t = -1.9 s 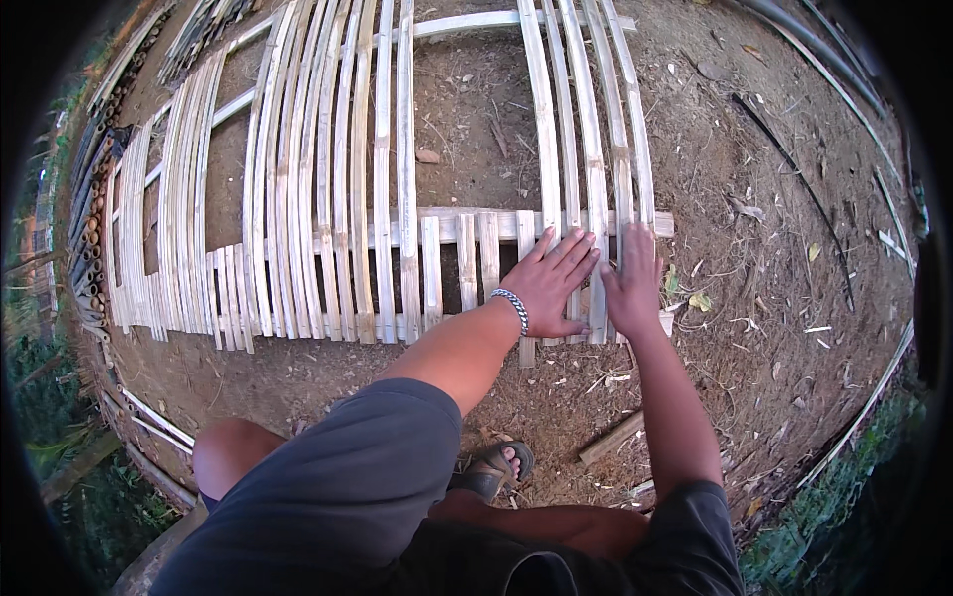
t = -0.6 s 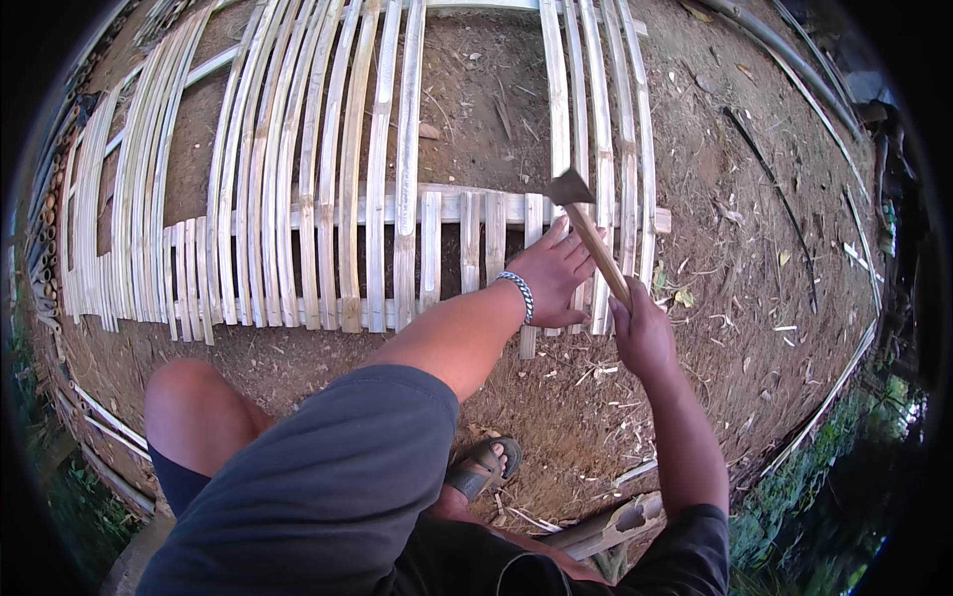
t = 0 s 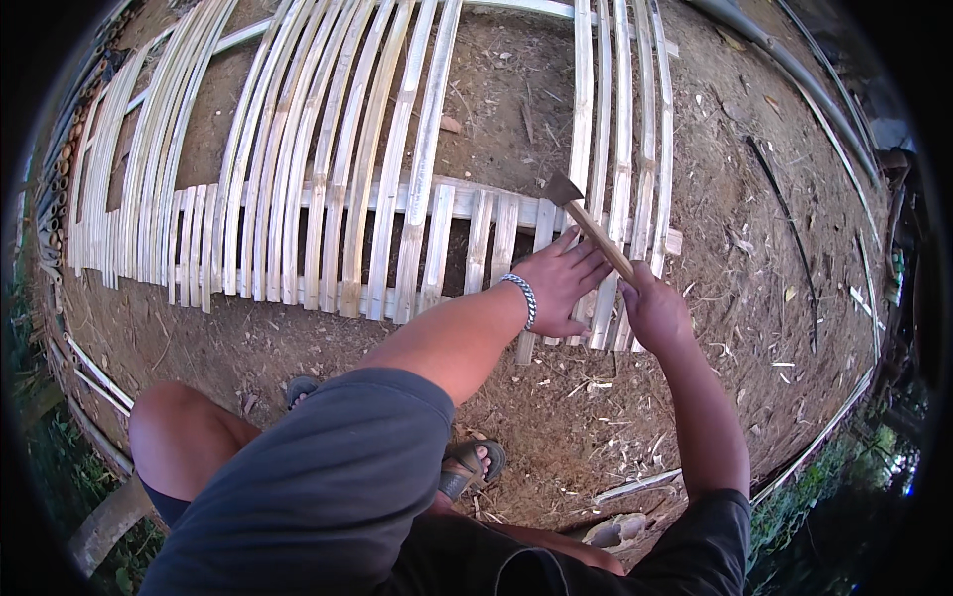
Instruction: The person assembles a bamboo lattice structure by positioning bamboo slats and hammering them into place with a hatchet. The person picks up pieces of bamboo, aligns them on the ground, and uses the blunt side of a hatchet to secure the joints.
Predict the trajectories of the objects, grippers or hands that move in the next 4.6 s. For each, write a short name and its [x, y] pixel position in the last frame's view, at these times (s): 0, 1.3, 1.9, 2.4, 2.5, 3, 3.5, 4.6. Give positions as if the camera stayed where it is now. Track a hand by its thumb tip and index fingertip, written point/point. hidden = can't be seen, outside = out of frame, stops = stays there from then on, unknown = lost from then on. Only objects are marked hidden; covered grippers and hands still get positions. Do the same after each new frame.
hatchet with wooden handle: [591, 229] [555, 240] [611, 237] [593, 244] [596, 246] [590, 257] [591, 252] [576, 224]
left hand: [588, 329]/[609, 261] [591, 330]/[614, 258] [588, 333]/[610, 260] [585, 354]/[605, 292] [585, 368]/[606, 300] [565, 366]/[603, 302] [563, 367]/[597, 298] [474, 369]/[512, 296]
right hand: [626, 285]/[636, 270] [623, 300]/[627, 271] [623, 305]/[637, 282] [622, 306]/[636, 290] [625, 307]/[639, 291] [619, 318]/[632, 303] [621, 308]/[636, 302] [577, 292]/[593, 291]

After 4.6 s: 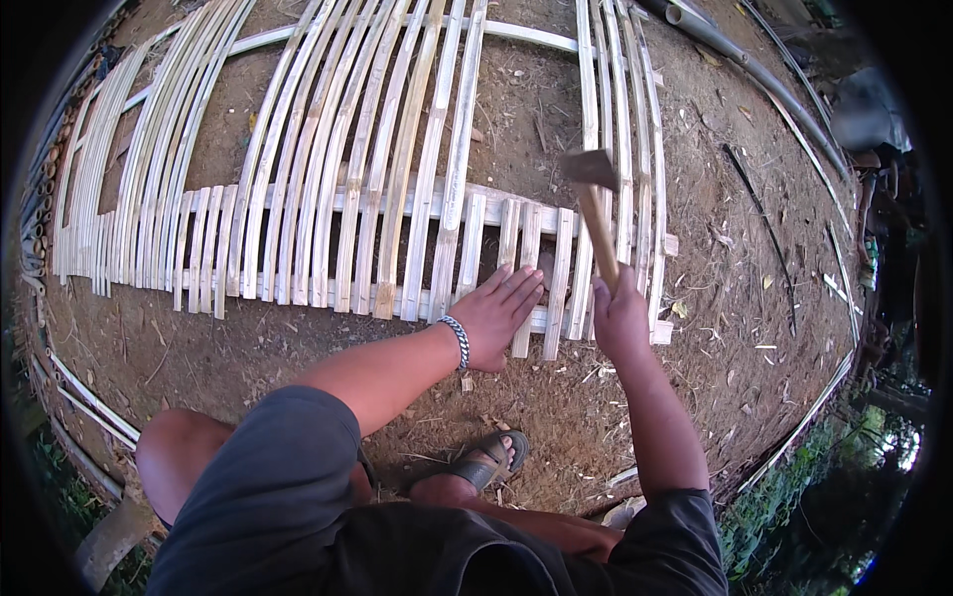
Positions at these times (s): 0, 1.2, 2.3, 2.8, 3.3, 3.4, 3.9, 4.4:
hatchet with wooden handle: [597, 223] [567, 246] [546, 240] [548, 242] [528, 246] [550, 222] [523, 246] [497, 220]
right hand: [595, 283]/[607, 283] [584, 304]/[597, 297] [576, 297]/[590, 287] [578, 299]/[591, 294] [567, 302]/[582, 289] [567, 296]/[584, 286] [563, 302]/[578, 286] [544, 278]/[559, 267]

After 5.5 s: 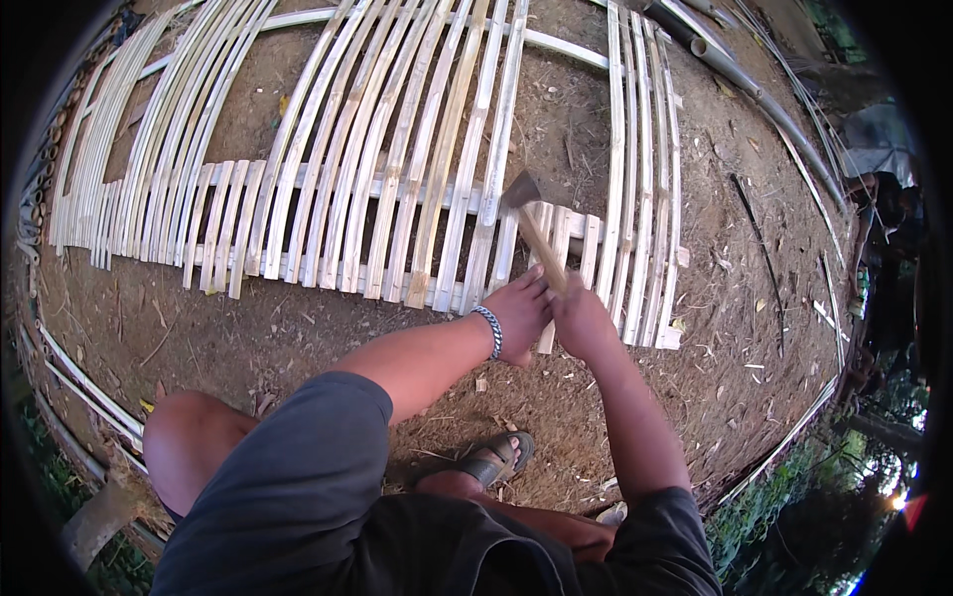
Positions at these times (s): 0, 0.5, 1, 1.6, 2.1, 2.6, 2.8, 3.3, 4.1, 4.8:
hatchet with wooden handle: [538, 238] [547, 216] [550, 234] [643, 415] [648, 407] stops
bamboo slat lattice panel: [340, 113] [340, 113] [340, 113] [340, 113] [340, 113] [341, 118] [342, 117] [318, 125] [258, 146] [312, 128]
thick short bamboo log: hidden hidden hidden hidden hidden [556, 270] [554, 271] [554, 328] [349, 345] [322, 329]
left hand: [525, 354]/[550, 298] [525, 348]/[551, 293] [525, 354]/[555, 296] [465, 430]/[452, 388] [436, 304]/[415, 306] [480, 302]/[478, 298] [477, 301]/[483, 299] [487, 295]/[496, 297] [390, 366]/[403, 323] [171, 246]/[182, 254]
right hand: [559, 287]/[572, 282] [560, 282]/[574, 280] [568, 293]/[579, 292] [616, 440]/[641, 427] [591, 323]/[618, 308] [588, 281]/[605, 261] [588, 275]/[606, 256] [573, 351]/[594, 321] [426, 385]/[424, 347] [398, 379]/[399, 337]

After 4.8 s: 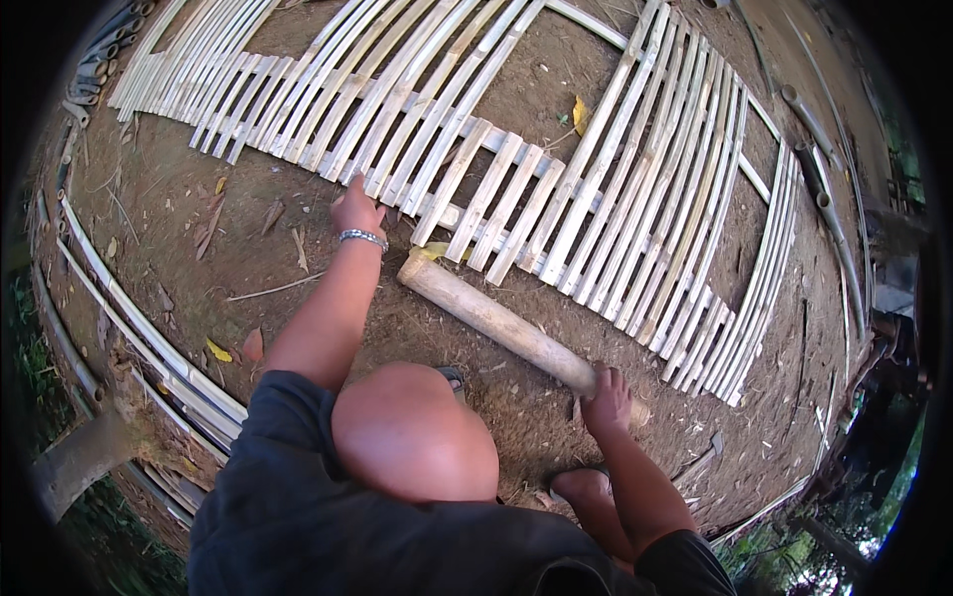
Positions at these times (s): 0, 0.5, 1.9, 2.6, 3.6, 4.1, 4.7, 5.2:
thick short bamboo log: [514, 332] [506, 321] [487, 257] [478, 255] [507, 281] [502, 275] [483, 257] [484, 255]
left hand: [360, 172]/[356, 186] [341, 159]/[364, 176] [342, 164]/[354, 170] [379, 201]/[354, 169] [391, 225]/[418, 176] [393, 236]/[419, 174] [577, 298]/[633, 284] [576, 295]/[635, 287]
right hand: [586, 399]/[600, 364] [598, 399]/[614, 369] [596, 311]/[608, 320] [590, 320]/[606, 316] [591, 350]/[607, 334] [590, 341]/[601, 337] [586, 339]/[601, 321] [579, 347]/[608, 319]

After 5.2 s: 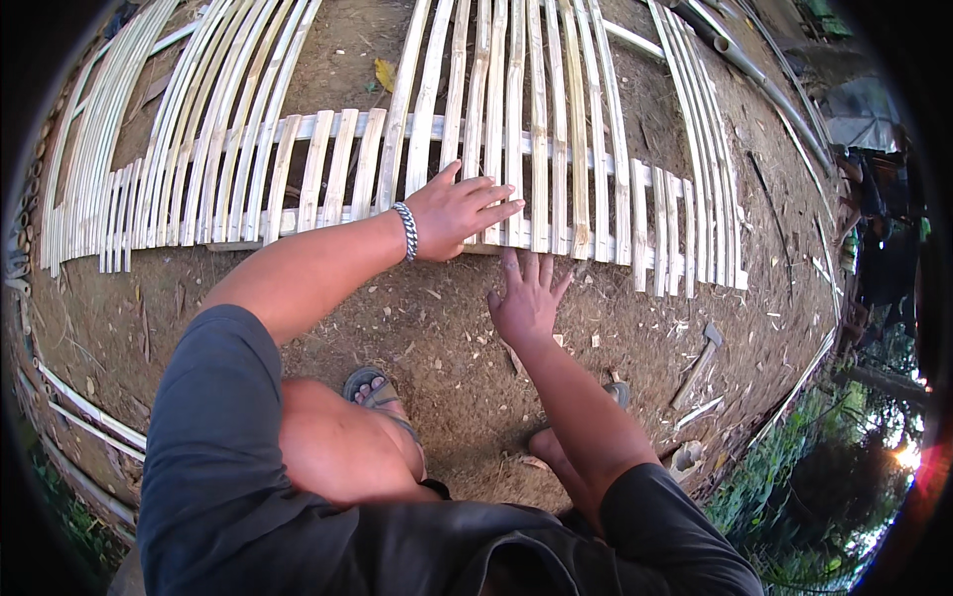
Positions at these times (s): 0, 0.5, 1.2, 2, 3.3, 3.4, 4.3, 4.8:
hatchet with wooden handle: [697, 367] [697, 367] [697, 367] [697, 367] [680, 361] [681, 362] [396, 224] [400, 220]
thick short bamboo log: [365, 243] [430, 256] [397, 244] [386, 238] stops
left hand: [459, 240]/[518, 202] [447, 274]/[469, 209] [442, 254]/[460, 195] [406, 262]/[410, 192] [213, 208]/[202, 252] [222, 195]/[205, 249] [381, 292]/[367, 246] [383, 296]/[380, 247]
right hand: [495, 293]/[515, 249] [528, 287]/[552, 272] [524, 264]/[533, 268] [647, 361]/[660, 358] [674, 353]/[674, 356] [679, 356]/[678, 358] [459, 276]/[461, 242] [464, 273]/[473, 246]

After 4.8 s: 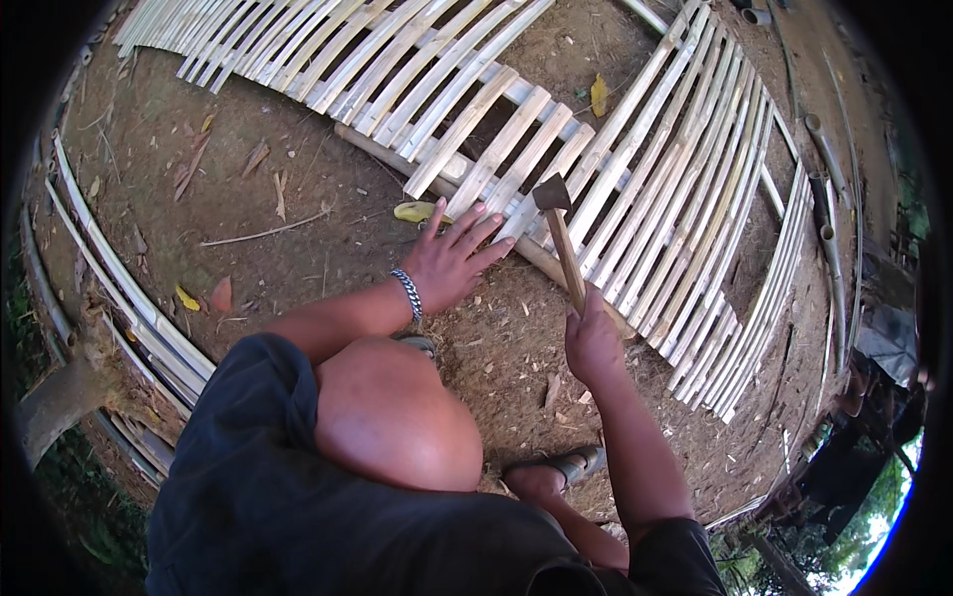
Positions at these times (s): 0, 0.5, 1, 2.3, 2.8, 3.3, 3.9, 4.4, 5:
hatchet with wooden handle: [561, 241] [561, 273] [534, 210] [560, 259] [518, 212] [542, 232] [545, 234] [516, 215] [551, 210]
left hand: [479, 283]/[510, 242] [476, 284]/[502, 249] [474, 281]/[504, 248] [472, 281]/[500, 246] [469, 286]/[504, 245] [466, 284]/[504, 245] [462, 263]/[471, 201] [454, 262]/[471, 204] [453, 258]/[474, 204]
right hand: [571, 311]/[586, 292] [539, 335]/[544, 331] [582, 305]/[578, 249] [574, 329]/[589, 278] [573, 292]/[566, 238] [580, 297]/[582, 241] [570, 301]/[583, 246] [538, 283]/[554, 227] [549, 291]/[564, 235]

